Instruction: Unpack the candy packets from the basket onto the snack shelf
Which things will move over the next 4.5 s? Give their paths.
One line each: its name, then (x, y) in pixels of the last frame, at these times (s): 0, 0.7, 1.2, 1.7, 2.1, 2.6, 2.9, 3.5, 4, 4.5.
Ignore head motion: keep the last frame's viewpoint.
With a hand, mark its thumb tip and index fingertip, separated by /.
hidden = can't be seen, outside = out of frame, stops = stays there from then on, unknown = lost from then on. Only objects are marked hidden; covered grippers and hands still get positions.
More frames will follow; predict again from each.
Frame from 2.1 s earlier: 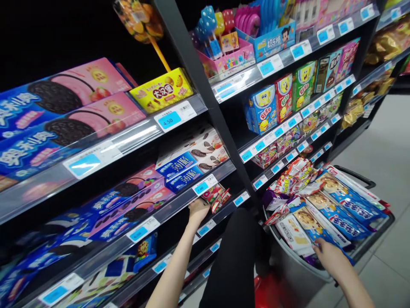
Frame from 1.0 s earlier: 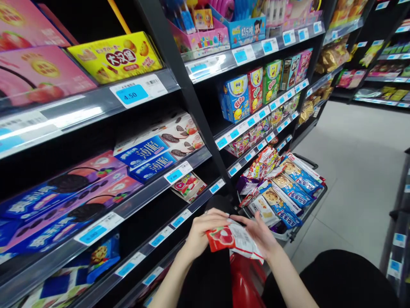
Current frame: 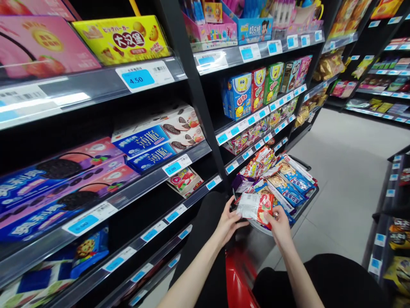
red and white candy packet: (255, 208) (251, 216) (251, 215) (251, 218) (258, 221) (260, 225) (260, 221) (258, 214) stops
left hand: (241, 214)/(234, 196) (245, 222)/(243, 211) (243, 216)/(245, 214) (242, 212)/(238, 210) (241, 219)/(243, 218) (247, 221)/(243, 218) (248, 224)/(244, 219) (241, 217)/(244, 210) (242, 212)/(236, 223) (243, 212)/(236, 224)
right hand: (265, 212)/(266, 207) (263, 220)/(261, 212) (264, 213)/(263, 216) (264, 210)/(265, 215) (268, 211)/(270, 217) (270, 214)/(274, 215) (272, 212)/(276, 213) (279, 217)/(269, 209) (272, 213)/(272, 219) (272, 212)/(273, 219)

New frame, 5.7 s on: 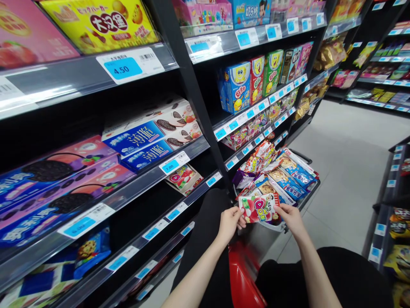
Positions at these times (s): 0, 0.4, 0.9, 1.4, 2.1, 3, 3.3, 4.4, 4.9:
red and white candy packet: (258, 209) (262, 215) (259, 212) (259, 211) (261, 214) (259, 212) (261, 226) hidden hidden
left hand: (245, 208)/(244, 218) (245, 210)/(243, 209) (244, 210)/(237, 198) (246, 211)/(240, 212) (245, 211)/(239, 205) (244, 209)/(241, 220) (247, 214)/(243, 224) (154, 176)/(166, 168) unknown
right hand: (274, 206)/(274, 214) (277, 209)/(274, 209) (273, 209)/(277, 198) (273, 209)/(273, 208) (274, 208)/(275, 198) (273, 209)/(276, 215) (268, 216)/(265, 211) unknown

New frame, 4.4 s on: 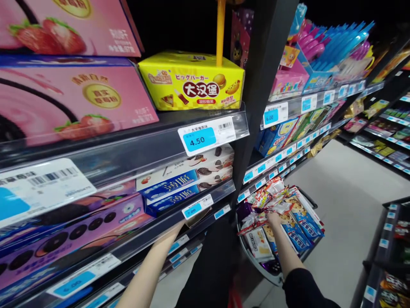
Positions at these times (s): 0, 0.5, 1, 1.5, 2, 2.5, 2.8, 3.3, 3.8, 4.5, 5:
red and white candy packet: hidden hidden (190, 228) outside (262, 280) (278, 297) (270, 289) (272, 301) (268, 300) (267, 299) outside

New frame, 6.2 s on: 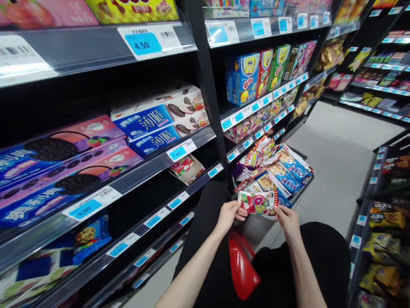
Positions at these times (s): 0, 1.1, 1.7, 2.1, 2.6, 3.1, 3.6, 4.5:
red and white candy packet: (258, 204) (259, 208) (257, 212) (256, 211) (259, 210) (261, 206) stops
left hand: (242, 200)/(244, 209) (242, 202)/(243, 204) (245, 209)/(240, 200) (247, 207)/(248, 209) (244, 204)/(242, 214) (245, 208)/(248, 201) (244, 207)/(247, 204) (242, 210)/(246, 202)

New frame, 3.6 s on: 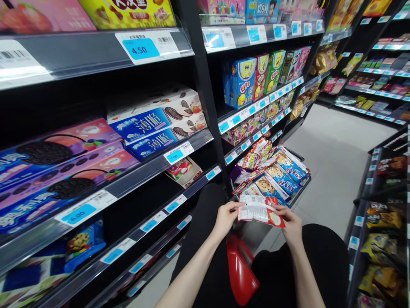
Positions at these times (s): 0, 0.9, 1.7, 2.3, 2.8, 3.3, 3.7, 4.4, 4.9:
red and white candy packet: (260, 210) (257, 209) (260, 216) (253, 157) hidden hidden hidden hidden hidden
red and white candy packet: (181, 169) (181, 169) (181, 169) hidden hidden (179, 170) (208, 182) (238, 193) (250, 201)
left hand: (242, 209)/(245, 206) (240, 212)/(244, 205) (244, 207)/(239, 216) (183, 174)/(184, 169) unknown
right hand: (273, 215)/(275, 214) (276, 213)/(273, 207) (273, 213)/(274, 215) (254, 161)/(252, 163) (260, 169)/(258, 169) (258, 175)/(252, 166) (241, 193)/(229, 201) unknown

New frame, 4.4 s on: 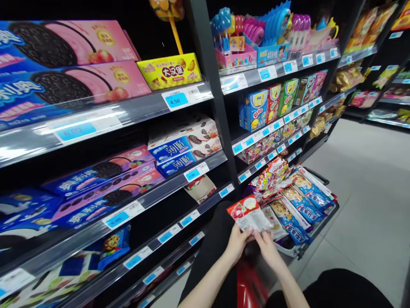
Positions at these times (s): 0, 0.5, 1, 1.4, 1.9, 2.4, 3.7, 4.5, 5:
red and white candy packet: (249, 216) (262, 227) (260, 225) (258, 225) (256, 229) (262, 230) (261, 219) (265, 230) (263, 225)
left hand: (254, 229)/(251, 215) (251, 231)/(249, 213) (251, 232)/(248, 211) (249, 228)/(247, 215) (245, 225)/(247, 229) (247, 227)/(247, 224) (245, 221)/(251, 222) (250, 226)/(249, 218) (243, 221)/(246, 225)

